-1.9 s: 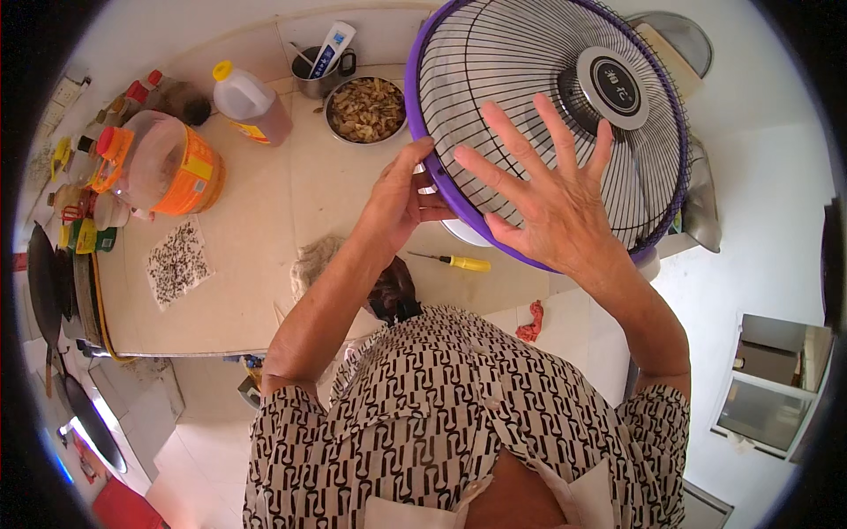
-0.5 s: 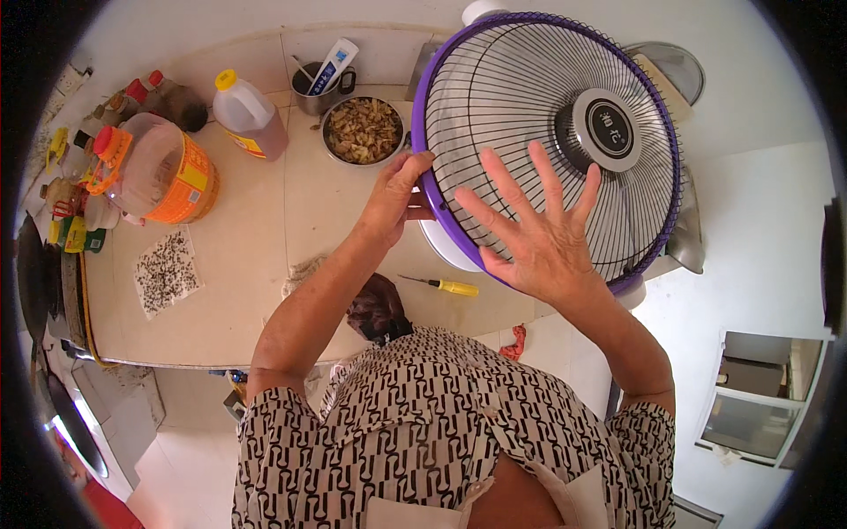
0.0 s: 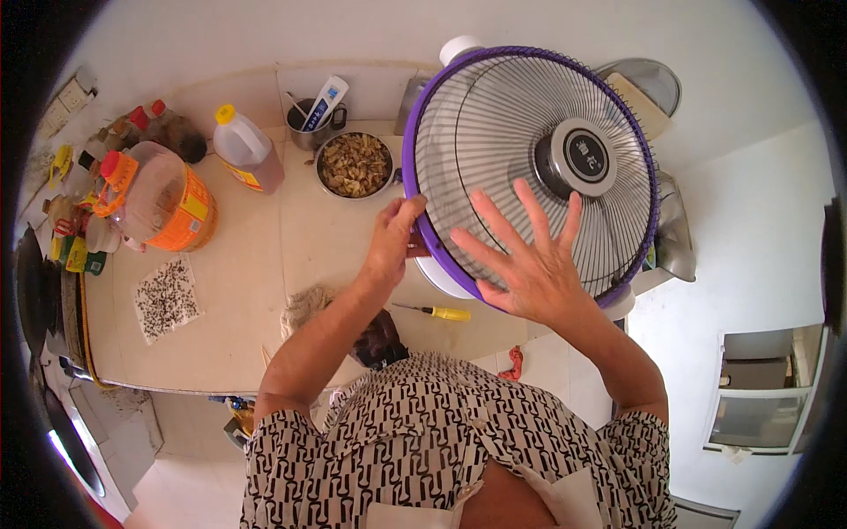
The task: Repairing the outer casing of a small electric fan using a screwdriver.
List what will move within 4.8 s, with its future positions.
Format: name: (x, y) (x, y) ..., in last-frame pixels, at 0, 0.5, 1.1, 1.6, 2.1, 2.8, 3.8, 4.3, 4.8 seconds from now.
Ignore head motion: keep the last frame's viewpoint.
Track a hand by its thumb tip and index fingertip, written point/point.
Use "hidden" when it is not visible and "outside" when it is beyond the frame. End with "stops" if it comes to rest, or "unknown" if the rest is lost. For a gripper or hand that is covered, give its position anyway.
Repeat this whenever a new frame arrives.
purple-rimmed electric fan: (529, 172) (511, 195) (517, 189) (522, 184) (525, 184) (516, 197) (506, 196) (507, 191) (515, 176)
left hand: (422, 199)/(427, 204) (459, 279)/(459, 265) (462, 276)/(453, 261) (454, 275)/(450, 262) (451, 278)/(447, 257) (462, 283)/(441, 245) (446, 258)/(428, 233) (437, 235)/(428, 222) (442, 244)/(432, 230)
right hand: (485, 285)/(459, 240) (535, 329)/(523, 304) (534, 320)/(518, 299) (523, 318)/(509, 300) (521, 320)/(510, 300) (515, 307)/(501, 288) (486, 294)/(461, 258) (487, 281)/(461, 243) (492, 287)/(467, 248)

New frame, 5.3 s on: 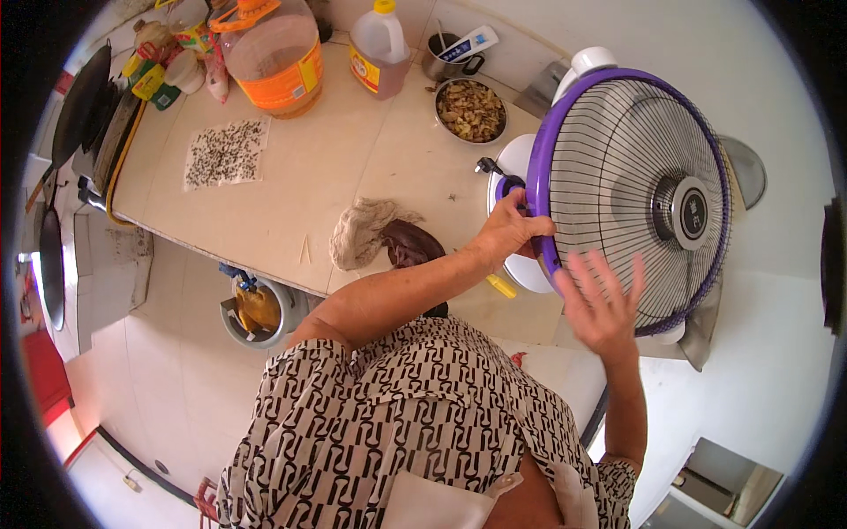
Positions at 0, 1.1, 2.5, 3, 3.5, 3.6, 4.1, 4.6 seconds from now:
purple-rimmed electric fan: (625, 198) (626, 200) (592, 197) (565, 194) (589, 152) (596, 156) (625, 172) (639, 174)
dark brown cloth: (413, 245) (404, 241) (423, 252) (423, 252) (423, 252) (423, 252) (412, 220) (456, 217)
left hand: (554, 225)/(542, 202) (567, 227)/(555, 206) (518, 177)/(512, 171) (487, 130)/(484, 137) (541, 133)/(531, 139) (556, 144)/(544, 147) (603, 185)/(575, 173) (619, 192)/(594, 179)
right hand: (567, 294)/(560, 271) (416, 294)/(414, 254) (455, 325)/(453, 303) (463, 347)/(462, 335) (452, 301)/(447, 279) (453, 285)/(449, 264) (423, 250)/(423, 205) (422, 236)/(411, 217)

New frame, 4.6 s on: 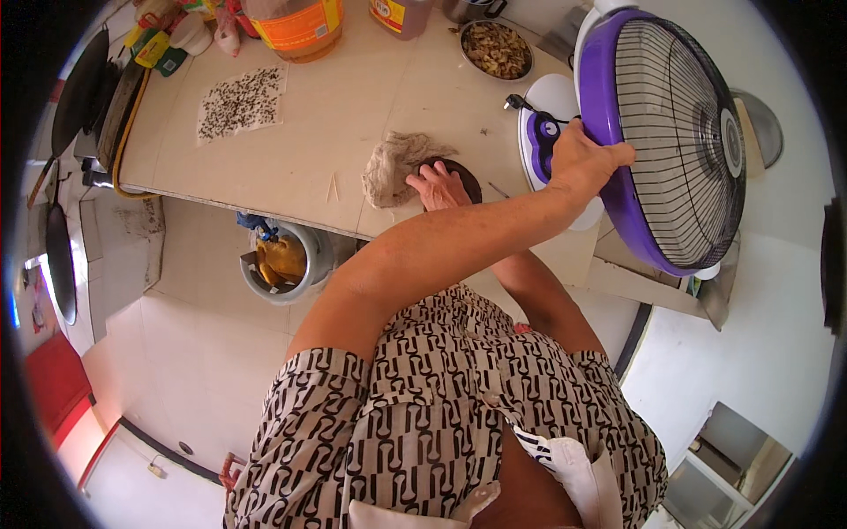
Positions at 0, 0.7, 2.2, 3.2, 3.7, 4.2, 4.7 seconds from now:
purple-rimmed electric fan: (655, 139) (670, 162) (685, 150) (638, 155) (662, 165) (673, 174) (678, 180)
small metal screw: (484, 131) (484, 131) (494, 123) (577, 261) (607, 231) (624, 242) (626, 247)
dark brown cloth: (453, 181) (475, 178) stops
left hand: (632, 157)/(606, 141) (606, 149)/(595, 139) (646, 193)/(621, 161) (575, 157)/(561, 139) (602, 181)/(586, 160) (625, 195)/(609, 167) (627, 204)/(609, 166)
right hand: (425, 199)/(412, 180) (500, 197)/(502, 188) (492, 135)/(500, 123) (571, 259)/(580, 254) (607, 237)/(612, 234) (624, 246)/(631, 252) (624, 252)/(636, 257)

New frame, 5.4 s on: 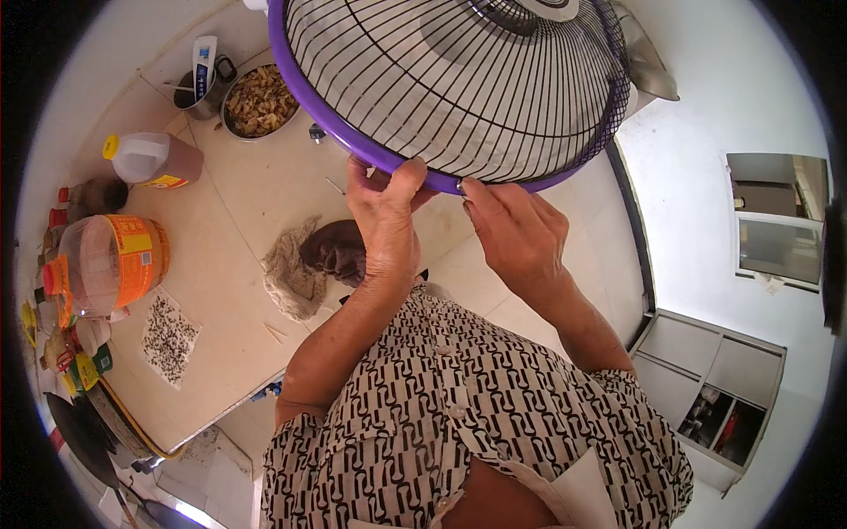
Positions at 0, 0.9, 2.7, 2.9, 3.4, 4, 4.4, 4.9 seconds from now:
purple-rimmed electric fan: (450, 79) (450, 83) (452, 79) (448, 81) (453, 78) (451, 71) (451, 66) (434, 70)
yellow-handled screwdriver: (336, 186) hidden hidden hidden hidden (394, 251) (547, 280) (533, 226)
left hand: (415, 156)/(392, 139) (412, 158)/(388, 140) (411, 155)/(388, 136) (405, 157)/(379, 138) (396, 157)/(380, 137) (394, 156)/(380, 136) (402, 152)/(389, 133) (411, 138)/(393, 127)
right hand: (470, 205)/(475, 183) (472, 202)/(474, 185) (488, 211)/(472, 180) (459, 266)/(443, 250) (366, 228)/(368, 216) (417, 257)/(413, 250) (561, 300)/(550, 264) (559, 256)/(559, 209)

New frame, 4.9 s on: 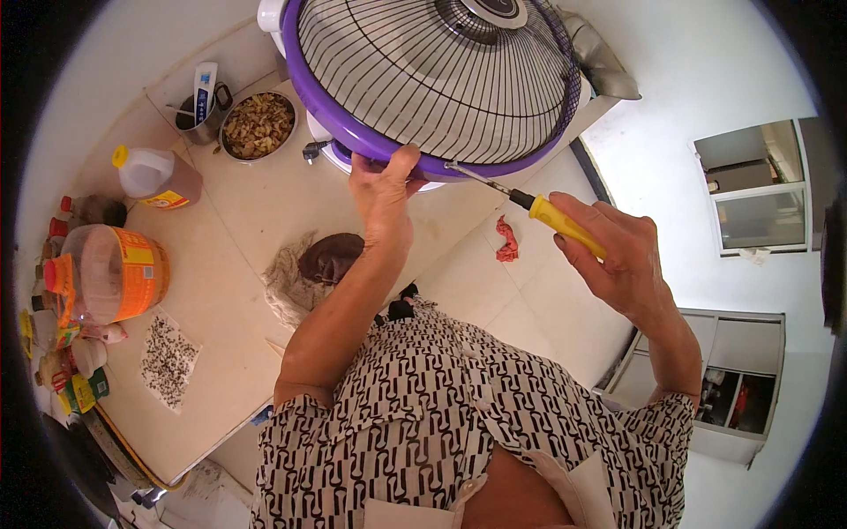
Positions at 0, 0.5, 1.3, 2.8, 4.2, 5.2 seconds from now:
yellow-handled screwdriver: (536, 206) (523, 190) (531, 187) (524, 176) (522, 185) (523, 208)
right hand: (562, 238)/(557, 192) (551, 218)/(540, 175) (560, 218)/(548, 176) (554, 196)/(546, 177) (515, 214)/(516, 183) (516, 227)/(523, 210)

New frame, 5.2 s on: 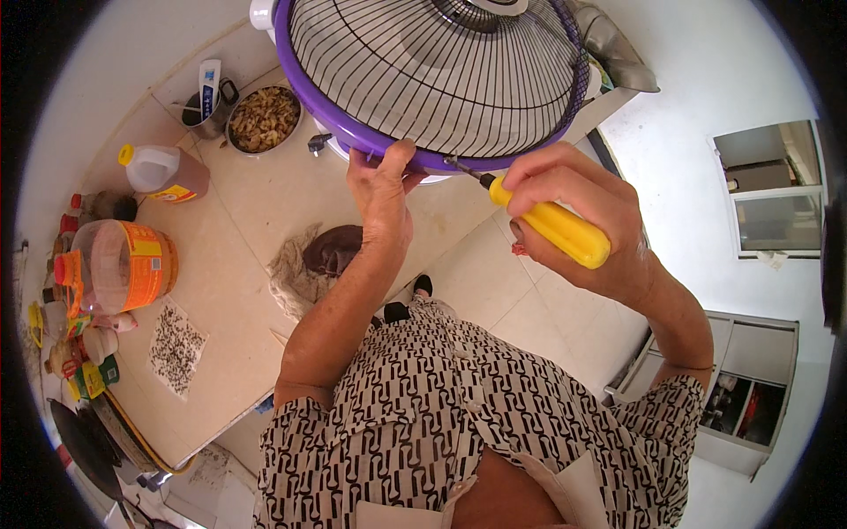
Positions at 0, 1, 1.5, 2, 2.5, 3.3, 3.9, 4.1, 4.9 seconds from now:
purple-rimmed electric fan: (431, 73) (430, 74) (432, 72) (431, 73) (436, 71) (432, 73) (432, 73) (434, 71) (433, 92)
yellow-handled screwdriver: (521, 206) (534, 201) (521, 185) (522, 165) (526, 170) (523, 175) (523, 169) (519, 156) (537, 156)
right hand: (514, 227)/(520, 209) (528, 222)/(518, 202) (520, 209)/(517, 167) (510, 188)/(514, 153) (506, 196)/(511, 157) (523, 195)/(502, 172) (499, 183)/(502, 148) (509, 167)/(505, 144) (515, 164)/(519, 141)

